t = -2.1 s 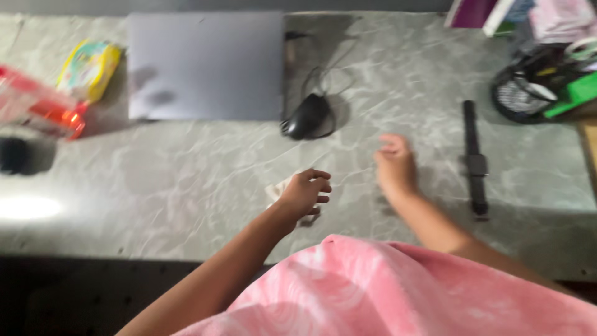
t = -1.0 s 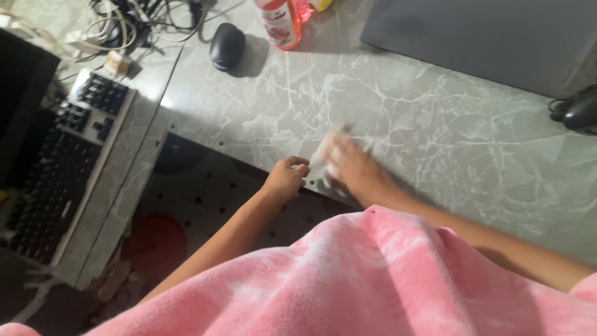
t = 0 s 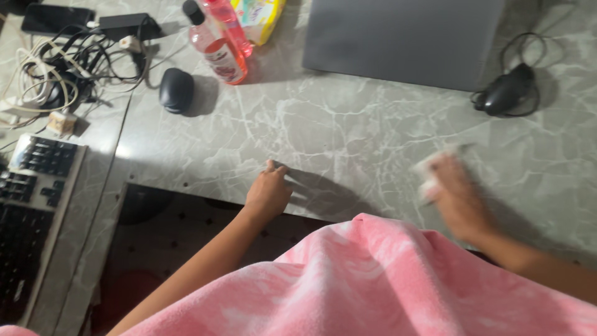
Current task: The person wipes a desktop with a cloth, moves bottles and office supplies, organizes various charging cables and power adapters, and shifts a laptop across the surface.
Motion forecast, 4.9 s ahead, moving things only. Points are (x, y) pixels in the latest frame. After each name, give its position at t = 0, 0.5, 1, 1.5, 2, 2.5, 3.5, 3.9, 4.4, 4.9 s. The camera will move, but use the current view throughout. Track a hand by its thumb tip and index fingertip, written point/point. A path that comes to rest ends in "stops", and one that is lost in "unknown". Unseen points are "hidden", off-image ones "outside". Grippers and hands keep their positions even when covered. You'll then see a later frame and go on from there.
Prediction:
crumpled white cloth: (437, 170) (433, 194) outside outside (450, 164) (342, 148) (336, 150) stops
pink bottle with red cap: (229, 23) (229, 23) (229, 23) (229, 23) (229, 23) (229, 23) (247, 44) (328, 37) (592, 76) outside
orange-liquid bottle with black cap: (216, 49) (216, 49) (216, 49) (216, 49) (216, 49) (216, 49) (233, 68) (284, 61) (489, 104) outside
left hand: (287, 190)/(286, 172) (347, 199)/(345, 178) (385, 200)/(388, 177) (381, 202)/(383, 177) (350, 193)/(355, 180) (256, 135)/(257, 121) (241, 80)/(219, 33) (294, 72)/(273, 22) (521, 127)/(505, 72) outside
right hand: (434, 189)/(433, 162) (425, 215)/(413, 189) (587, 193)/outside (595, 221)/(594, 197) (436, 179)/(439, 152) (342, 168)/(331, 138) (236, 38)/(229, 15) (331, 18)/outside outside outside

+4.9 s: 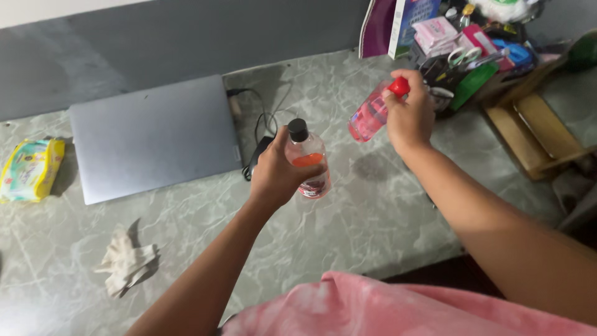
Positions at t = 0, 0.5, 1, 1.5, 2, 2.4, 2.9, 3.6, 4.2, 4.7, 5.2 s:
pink bottle with red cap: (375, 112) (399, 57) (387, 48) (379, 47) stops
orange-liquid bottle with black cap: (308, 161) (330, 119) (333, 111) (344, 102) (385, 71) (410, 53) (400, 60) stops
yellow wet wipes pack: (33, 170) (33, 170) (33, 170) (33, 170) (33, 170) (33, 170) (33, 170) (33, 170) (33, 170) (33, 170) (48, 178)
yellow highlighter with black cap: (1, 172) (1, 172) (1, 172) (1, 172) (1, 172) (1, 172) (1, 172) (1, 172) (1, 172) (32, 175) (47, 174)
left hand: (323, 170)/(297, 137) (349, 123)/(317, 89) (351, 112)/(323, 83) (364, 103)/(332, 77) (372, 81)/(353, 66) (343, 119)/(334, 118) (335, 127)/(330, 127) (215, 203)/(220, 197) (35, 238)/(43, 228) (35, 194)/(32, 186) (62, 184)/(54, 183)
right hand: (386, 93)/(396, 76) (411, 33)/(421, 18) (392, 26)/(387, 13) (378, 69)/(367, 49) (373, 84)/(389, 65) (398, 60)/(429, 34) (404, 69)/(425, 50) (259, 165)/(258, 161) (89, 221)/(88, 217) (77, 206)/(78, 204) (70, 184)/(81, 182)

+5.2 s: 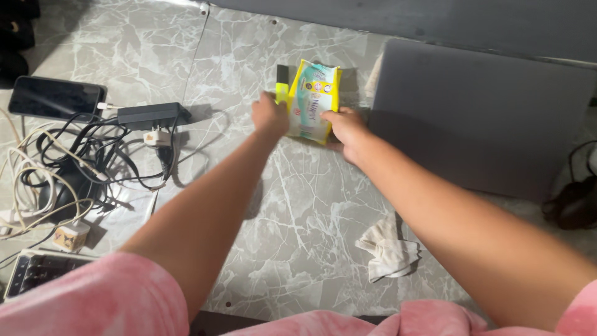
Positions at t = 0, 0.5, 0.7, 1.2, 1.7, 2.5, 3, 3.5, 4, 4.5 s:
yellow wet wipes pack: (313, 102) (323, 137) (370, 171) outside outside outside outside stops
yellow highlighter with black cap: (282, 86) (285, 122) (312, 165) (501, 237) outside outside outside outside outside outside
left hand: (283, 103)/(272, 96) (284, 141)/(282, 139) (309, 175)/(311, 171) (487, 245)/(475, 234) outside outside outside outside outside outside
right hand: (321, 115)/(323, 114) (329, 149)/(329, 142) (375, 180)/(372, 166) outside/(591, 270) outside outside outside outside outside outside

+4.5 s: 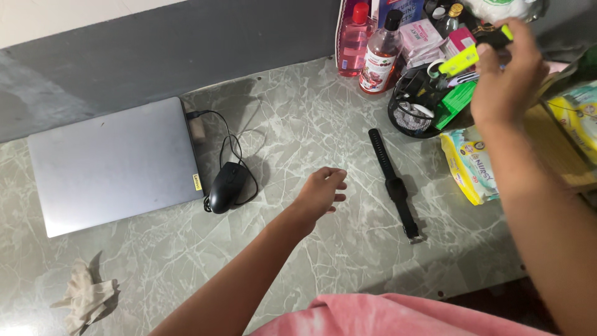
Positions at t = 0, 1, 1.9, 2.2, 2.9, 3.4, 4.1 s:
crumpled white cloth: (87, 297) (87, 297) (87, 297) (87, 297) (67, 283) (59, 312) (69, 318)
yellow highlighter with black cap: (474, 52) (445, 72) stops
black oval case: outside outside outside outside outside outside (101, 304)
left hand: (342, 173)/(343, 175) (333, 182)/(337, 180) (161, 270)/(172, 260) (70, 321)/(87, 309) outside outside (136, 257)/(152, 237)
right hand: (482, 51)/(500, 25) (458, 77)/(479, 43) (205, 262)/(202, 250) (115, 313)/(107, 287) (66, 327)/(60, 299) (45, 332)/(53, 294) (136, 268)/(161, 248)

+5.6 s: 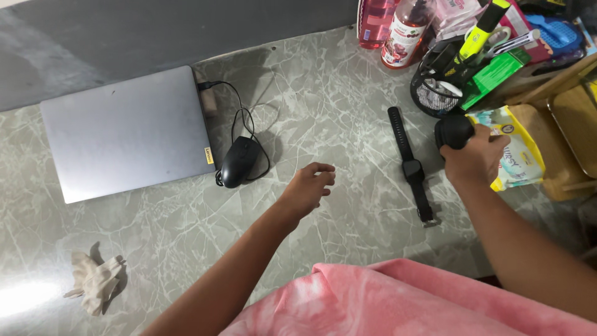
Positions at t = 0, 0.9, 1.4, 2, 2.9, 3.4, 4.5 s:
crumpled white cloth: (96, 281) (96, 281) (96, 281) (132, 279) (191, 261) (167, 230) outside
black oval case: (454, 133) (394, 160) hidden hidden hidden hidden hidden
left hand: (331, 176)/(334, 171) (214, 219)/(223, 208) (50, 294)/(66, 281) (25, 321)/(42, 308) (95, 308)/(100, 297) (65, 314)/(76, 300) outside
right hand: (442, 150)/(474, 132) (245, 246)/(236, 218) (88, 305)/(80, 271) (127, 324)/(107, 304) (185, 287)/(177, 283) (153, 252)/(148, 242) outside

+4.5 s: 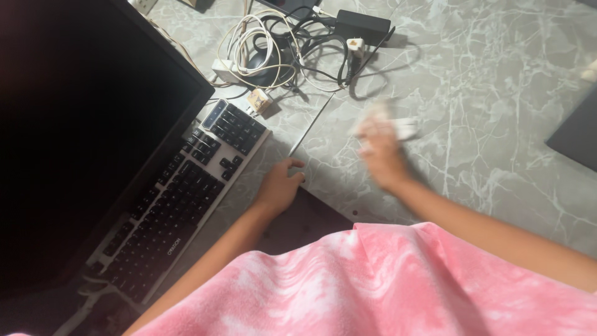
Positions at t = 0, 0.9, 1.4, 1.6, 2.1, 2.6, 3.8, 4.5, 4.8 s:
crumpled white cloth: (382, 124) (330, 157) (467, 114) (407, 128) (377, 165) stops
black power adapter with cord: (363, 26) (363, 26) (363, 26) (363, 26) (363, 26) (363, 26) (342, 29) outside outside
bundle of white charging cables: (257, 49) (257, 49) (257, 49) (257, 49) (257, 49) (257, 49) (241, 45) (235, 2) outside
left hand: (301, 175)/(300, 164) (300, 155)/(299, 146) (339, 111)/(343, 106) (339, 78)/(343, 76) (334, 54)/(336, 67) (313, 74)/(320, 88) (284, 88)/(245, 56) (214, 14)/(214, 6) outside
right hand: (363, 151)/(362, 129) (342, 175)/(319, 161) (460, 140)/(447, 111) (407, 162)/(393, 142) (389, 74)/(387, 52) (341, 72)/(351, 70) (338, 46)/(347, 6) outside outside

